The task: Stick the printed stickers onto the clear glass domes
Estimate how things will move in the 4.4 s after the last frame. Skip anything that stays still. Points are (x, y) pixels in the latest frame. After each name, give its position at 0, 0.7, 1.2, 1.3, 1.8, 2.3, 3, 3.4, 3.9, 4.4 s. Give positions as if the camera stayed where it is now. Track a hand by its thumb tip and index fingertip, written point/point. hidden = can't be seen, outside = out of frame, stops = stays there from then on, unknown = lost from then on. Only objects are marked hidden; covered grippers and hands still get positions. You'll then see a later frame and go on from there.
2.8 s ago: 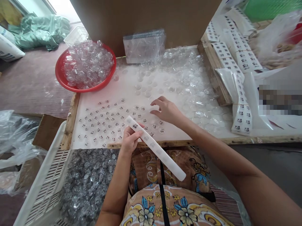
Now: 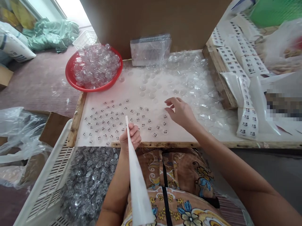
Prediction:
white strip of printed stickers: (135, 173) (152, 131) (154, 123) (155, 125) (151, 122) (129, 126) (132, 123) (132, 124) (125, 124) (125, 123)
white sticker backing strip: (135, 173) (152, 131) (173, 96) (223, 87) hidden hidden hidden hidden hidden hidden
left hand: (127, 129)/(131, 128) (139, 121)/(137, 120) (146, 122)/(143, 122) (145, 122)/(141, 122) (140, 119)/(138, 122) (145, 124)/(147, 127) (145, 124)/(147, 127) (144, 124)/(147, 127) (138, 120)/(142, 125) (138, 120)/(141, 124)
right hand: (167, 108)/(164, 104) (148, 126)/(151, 125) (188, 103)/(186, 105) (239, 84)/(233, 86) (207, 102)/(204, 98) (161, 122)/(160, 121) (155, 110)/(157, 111) (155, 108)/(153, 108) (150, 117)/(149, 115) (157, 100)/(159, 100)

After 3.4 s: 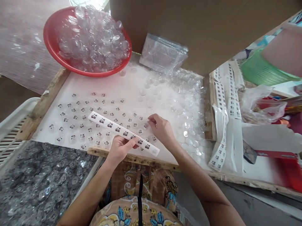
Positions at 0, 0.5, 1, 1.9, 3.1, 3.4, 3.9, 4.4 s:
white strip of printed stickers: (124, 133) (114, 129) (115, 129) (118, 129) (119, 128) (120, 128) (120, 129) (118, 129)
left hand: (139, 139)/(140, 141) (132, 130)/(134, 136) (132, 130)/(133, 134) (133, 131)/(134, 134) (134, 131)/(134, 134) (134, 131)/(134, 134) (134, 130)/(134, 135) (130, 129)/(135, 136)
right hand: (152, 120)/(149, 118) (147, 131)/(145, 128) (157, 113)/(159, 114) (164, 113)/(166, 110) (152, 110)/(150, 103) (152, 108)/(151, 104) (152, 118)/(151, 114) (141, 131)/(138, 134)

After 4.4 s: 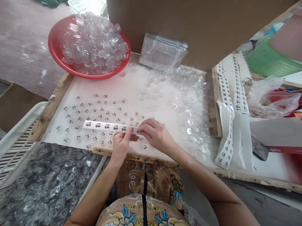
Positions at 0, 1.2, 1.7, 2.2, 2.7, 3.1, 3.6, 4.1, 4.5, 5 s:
white strip of printed stickers: (120, 128) (122, 128) (123, 126) (126, 126) (127, 127) (129, 128) (133, 129) (133, 131) (135, 131) (135, 133)
left hand: (132, 128)/(137, 135) (132, 128)/(136, 133) (135, 129)/(136, 124) (132, 128)/(136, 124) (131, 128)/(138, 125) (132, 128)/(134, 121) (130, 128)/(133, 122) (132, 129)/(135, 125) stops
right hand: (143, 130)/(139, 133) (159, 111)/(156, 106) (150, 123)/(149, 118) (140, 130)/(136, 133) (158, 108)/(158, 108) (159, 110)/(156, 105) (139, 131)/(137, 131) (172, 111)/(173, 112) (168, 113)/(169, 112) (152, 114)/(149, 105)

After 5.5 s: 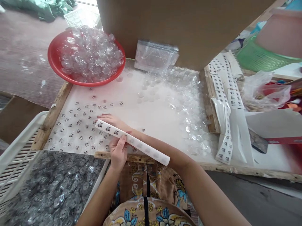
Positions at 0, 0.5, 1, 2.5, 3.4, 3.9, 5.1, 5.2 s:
white strip of printed stickers: (133, 141) (132, 141) (133, 141) (132, 139) (133, 135) (140, 138) (140, 141) (142, 141)
small clear glass dome: hidden hidden hidden hidden hidden (153, 118) (152, 118) (147, 116)
left hand: (123, 135)/(128, 132) (124, 135)/(130, 133) (125, 135)/(129, 133) (125, 133)/(129, 132) (128, 132)/(131, 128) (131, 133)/(132, 126) (128, 131)/(135, 129) (129, 131)/(134, 127)
right hand: (101, 128)/(97, 122) (123, 108)/(116, 112) (128, 142)/(121, 130) (163, 108)/(160, 106) (151, 125)/(149, 121) (139, 136)/(138, 133) (154, 117)/(152, 117) (150, 115)/(146, 113)

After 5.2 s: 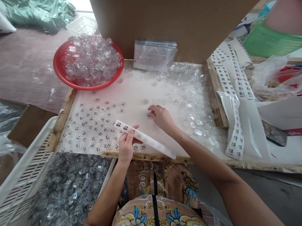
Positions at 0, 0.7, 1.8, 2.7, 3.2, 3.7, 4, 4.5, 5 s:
small clear glass dome: (149, 114) hidden hidden (139, 121) stops
small clear glass dome: hidden hidden hidden (165, 111) (154, 115) (153, 116) (153, 116) (153, 116) (147, 115)
left hand: (132, 130)/(137, 126) (129, 130)/(136, 124) (140, 135)/(142, 137) (144, 135)/(144, 138) (144, 136)/(144, 138) (141, 138)/(141, 137) (143, 136)/(142, 137) stops
right hand: (152, 113)/(148, 111) (141, 131)/(140, 133) (137, 129)/(137, 127) (169, 109)/(170, 110) (159, 113)/(155, 109) (123, 127)/(124, 128) (153, 119)/(155, 120) (174, 128)/(175, 130) (149, 118)/(147, 115)

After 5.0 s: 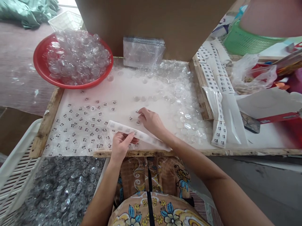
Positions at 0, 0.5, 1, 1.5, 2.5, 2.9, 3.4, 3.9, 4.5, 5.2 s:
white strip of printed stickers: (140, 135) (139, 136) (140, 135) (140, 135) (140, 135) (140, 135) (141, 138) (133, 132) (124, 115) (108, 133)
left hand: (135, 132)/(136, 135) (135, 132)/(136, 135) (135, 133)/(136, 135) (135, 133)/(136, 135) (136, 132)/(137, 135) (136, 133)/(137, 135) (137, 133)/(136, 138) (125, 129)/(125, 130) (127, 132)/(135, 137) (125, 129)/(126, 126)
right hand: (142, 115)/(139, 112) (137, 104)/(133, 97) (149, 101)/(149, 101) (155, 95)/(153, 91) (161, 106)/(161, 102) (154, 119)/(153, 116) (119, 126)/(119, 124) (141, 134)/(142, 131) (136, 123)/(134, 123) (141, 126)/(139, 123)

